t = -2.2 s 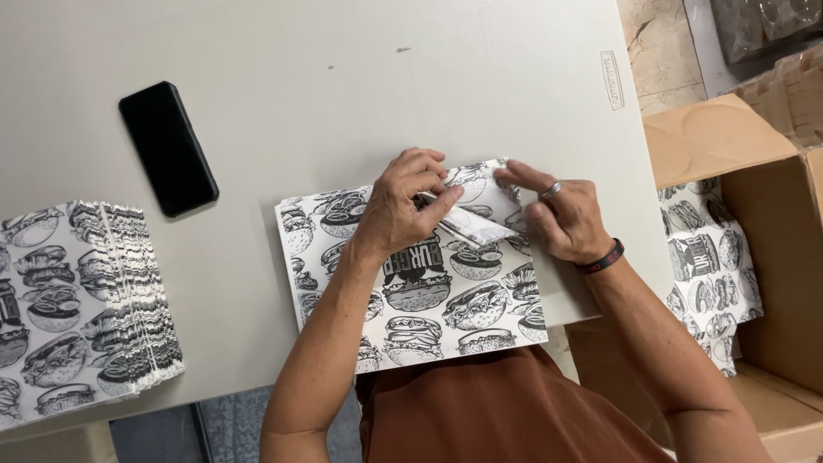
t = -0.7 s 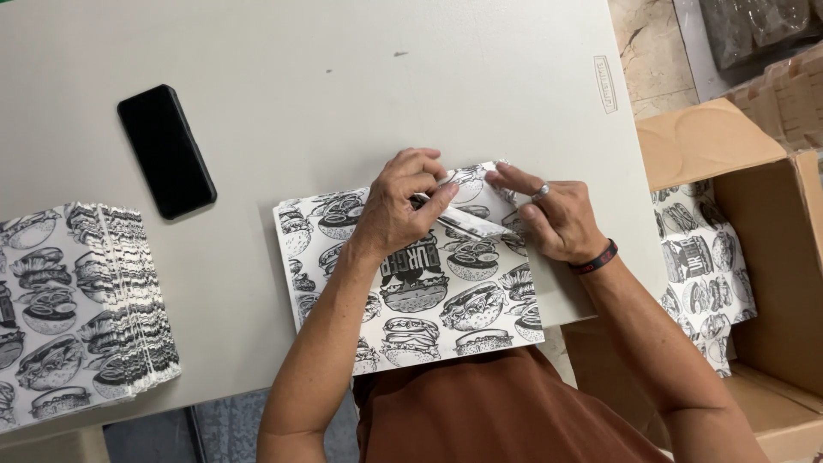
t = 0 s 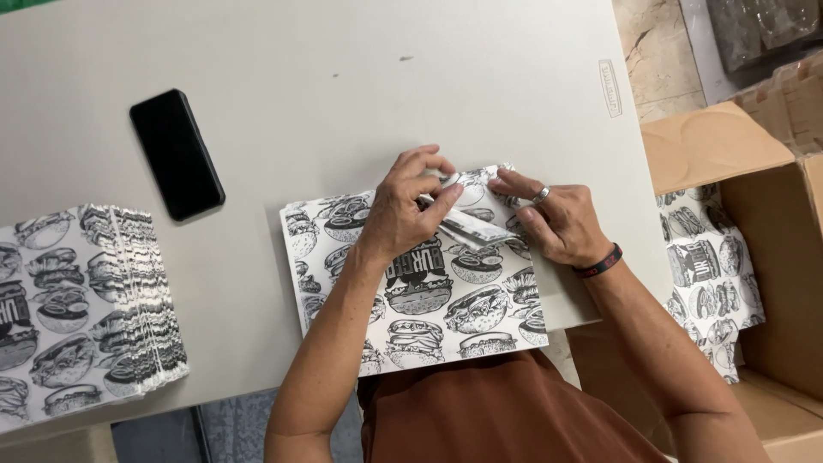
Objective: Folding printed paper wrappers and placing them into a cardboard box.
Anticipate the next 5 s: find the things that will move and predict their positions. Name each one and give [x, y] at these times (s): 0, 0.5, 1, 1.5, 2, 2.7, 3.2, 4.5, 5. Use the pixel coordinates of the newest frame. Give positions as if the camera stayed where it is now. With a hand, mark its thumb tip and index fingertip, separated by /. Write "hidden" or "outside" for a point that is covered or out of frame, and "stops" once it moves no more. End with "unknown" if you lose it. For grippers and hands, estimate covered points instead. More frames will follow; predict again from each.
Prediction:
left hand: [461, 187]/[442, 206] [455, 184]/[440, 213] [463, 190]/[450, 186] [463, 184]/[440, 203] [463, 190]/[448, 190] [463, 190]/[450, 186] [466, 193]/[443, 205] [459, 183]/[442, 211] [462, 191]/[451, 190]
right hand: [525, 207]/[498, 167] [537, 192]/[512, 157] [546, 199]/[516, 157] [527, 200]/[504, 161] [551, 195]/[521, 157] [550, 187]/[522, 154] [531, 205]/[505, 164] [537, 192]/[510, 160] [548, 192]/[519, 155]

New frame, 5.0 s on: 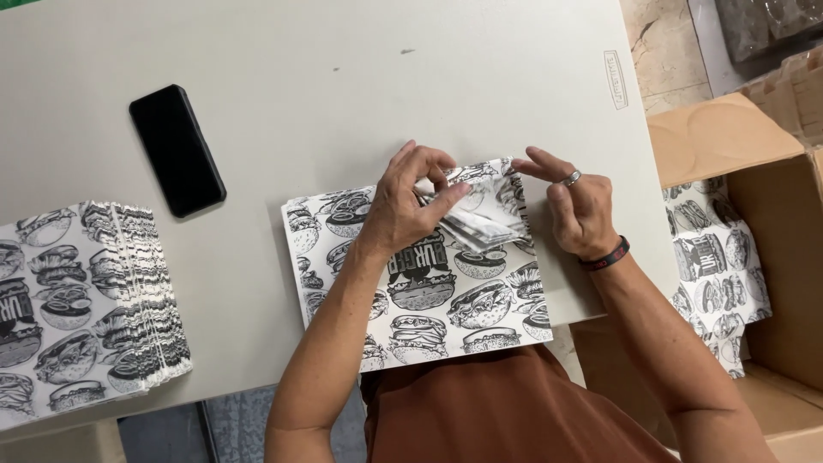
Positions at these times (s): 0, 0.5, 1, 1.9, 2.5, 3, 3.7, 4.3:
left hand: [464, 187]/[453, 186] [469, 186]/[444, 205] [466, 186]/[444, 205] [467, 187]/[443, 203] [468, 185]/[443, 207] [463, 181]/[450, 185] [460, 177]/[448, 189] [467, 184]/[448, 181]
right hand: [551, 188]/[522, 150] [528, 200]/[501, 164] [536, 191]/[509, 158] [532, 194]/[506, 160] [543, 185]/[513, 155] [549, 185]/[519, 151] stops

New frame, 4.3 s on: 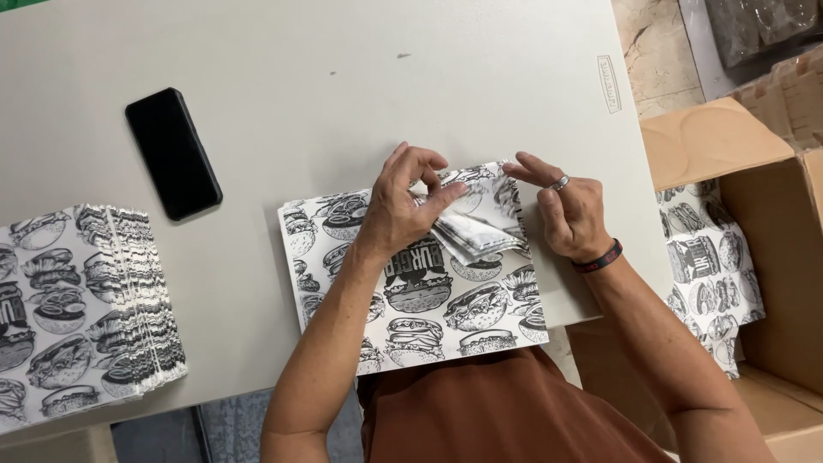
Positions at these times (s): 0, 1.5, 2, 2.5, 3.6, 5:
left hand: [463, 187]/[444, 184] [463, 190]/[445, 190] [464, 193]/[441, 207] [464, 188]/[439, 207] [465, 191]/[440, 205] [457, 181]/[443, 187]
right hand: [544, 194]/[515, 155] [550, 192]/[517, 152] [528, 200]/[499, 165] [534, 196]/[506, 161] [553, 194]/[523, 152] [548, 189]/[516, 153]

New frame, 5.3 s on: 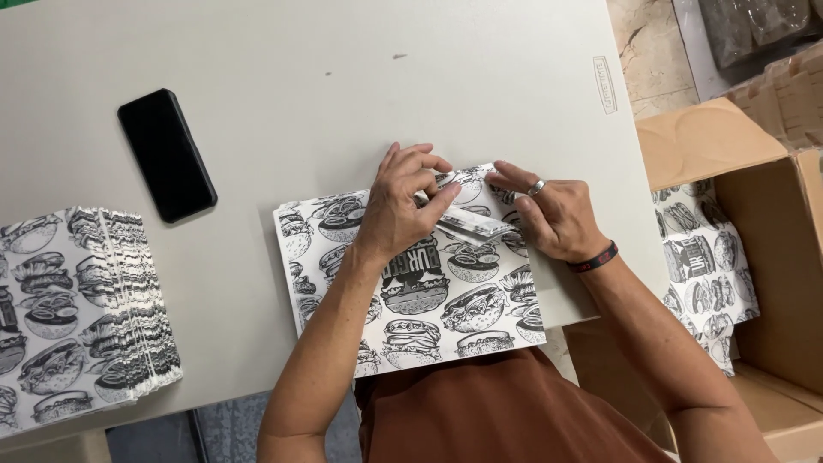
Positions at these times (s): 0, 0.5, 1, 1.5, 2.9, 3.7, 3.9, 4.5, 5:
left hand: [459, 190]/[434, 207] [460, 189]/[438, 210] [459, 186]/[443, 191] [459, 191]/[436, 204] [461, 192]/[437, 203] [460, 190]/[435, 205] [458, 186]/[440, 185] [461, 190]/[437, 203] [462, 189]/[436, 208]
right hand: [524, 198]/[496, 162] [536, 192]/[507, 157] [546, 190]/[515, 153] [530, 202]/[501, 160] [533, 201]/[505, 162] [524, 200]/[496, 166] [547, 189]/[516, 154] [527, 201]/[499, 161] [532, 193]/[505, 162]

